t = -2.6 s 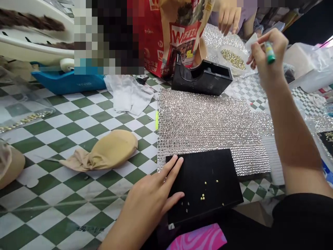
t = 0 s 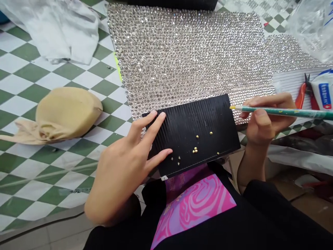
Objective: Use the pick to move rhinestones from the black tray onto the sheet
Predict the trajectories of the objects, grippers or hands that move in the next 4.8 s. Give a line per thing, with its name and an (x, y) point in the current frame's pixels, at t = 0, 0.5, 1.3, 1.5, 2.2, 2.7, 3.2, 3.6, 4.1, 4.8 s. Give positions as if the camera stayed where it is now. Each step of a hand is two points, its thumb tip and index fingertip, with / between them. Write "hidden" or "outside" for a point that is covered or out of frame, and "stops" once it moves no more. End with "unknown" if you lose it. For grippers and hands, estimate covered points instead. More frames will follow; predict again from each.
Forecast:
green rhinestone pick with yellow tip: (285, 112) (293, 111) (276, 118) (271, 119) (280, 128) (275, 127) (253, 157) (249, 165) (252, 153) (248, 154)
right hand: (252, 109)/(251, 106) (260, 106)/(255, 107) (243, 111)/(240, 104) (239, 112)/(235, 106) (244, 122)/(237, 121) (236, 122)/(232, 112) (221, 149)/(215, 145) (213, 156)/(205, 156) (213, 143)/(207, 142) (211, 146)/(203, 143)

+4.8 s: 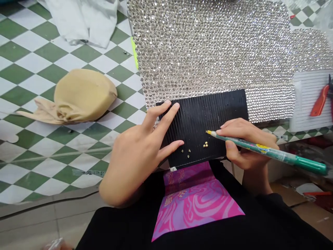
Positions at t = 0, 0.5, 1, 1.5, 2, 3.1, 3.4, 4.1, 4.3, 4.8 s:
green rhinestone pick with yellow tip: (266, 151) (268, 146) (291, 113) (310, 85) (304, 84) (288, 132) (286, 133) (299, 95) (303, 86) (296, 82)
small gold-backed rhinestone: (207, 131) (207, 131) (233, 106) (255, 84) hidden hidden hidden hidden hidden hidden
small gold-backed rhinestone: (223, 128) (223, 128) (223, 128) (223, 128) (223, 128) (223, 128) (223, 127) (254, 96) (262, 88) hidden

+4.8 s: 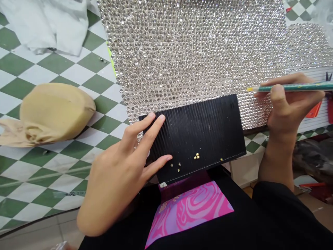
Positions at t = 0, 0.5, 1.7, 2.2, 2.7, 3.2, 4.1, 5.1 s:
green rhinestone pick with yellow tip: (291, 87) hidden (267, 157) (273, 145) (275, 134) (276, 140) (274, 141) (295, 93)
small gold-backed rhinestone: (198, 157) (198, 157) (217, 141) (223, 134) (223, 132) (223, 132) (223, 132) (254, 88)

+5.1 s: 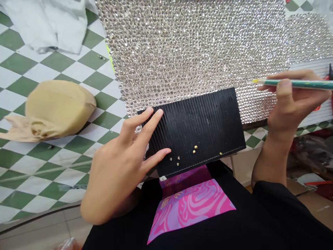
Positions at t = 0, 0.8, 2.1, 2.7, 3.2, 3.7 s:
green rhinestone pick with yellow tip: (294, 83) hidden (253, 158) (288, 107) (294, 79) (290, 138)
small gold-backed rhinestone: (196, 147) (196, 147) (201, 145) (252, 106) (252, 82) hidden

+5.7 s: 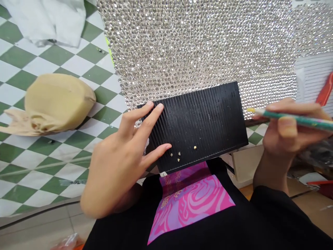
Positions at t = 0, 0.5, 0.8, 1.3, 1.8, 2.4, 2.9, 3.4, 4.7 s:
green rhinestone pick with yellow tip: (292, 119) (303, 79) (300, 81) (269, 156) (258, 170) (256, 170) (256, 169) (267, 145) hidden
small gold-backed rhinestone: (248, 109) (260, 74) hidden hidden hidden hidden hidden hidden hidden
small gold-backed rhinestone: (195, 147) (195, 147) (195, 147) (195, 147) (195, 147) (197, 147) (197, 146) (201, 138) hidden
right hand: (275, 115)/(272, 110) (288, 75)/(282, 73) (281, 79)/(277, 74) (234, 144)/(227, 136) (214, 153)/(207, 154) (214, 154)/(206, 154) (214, 156)/(206, 153) (246, 141)/(241, 125) unknown

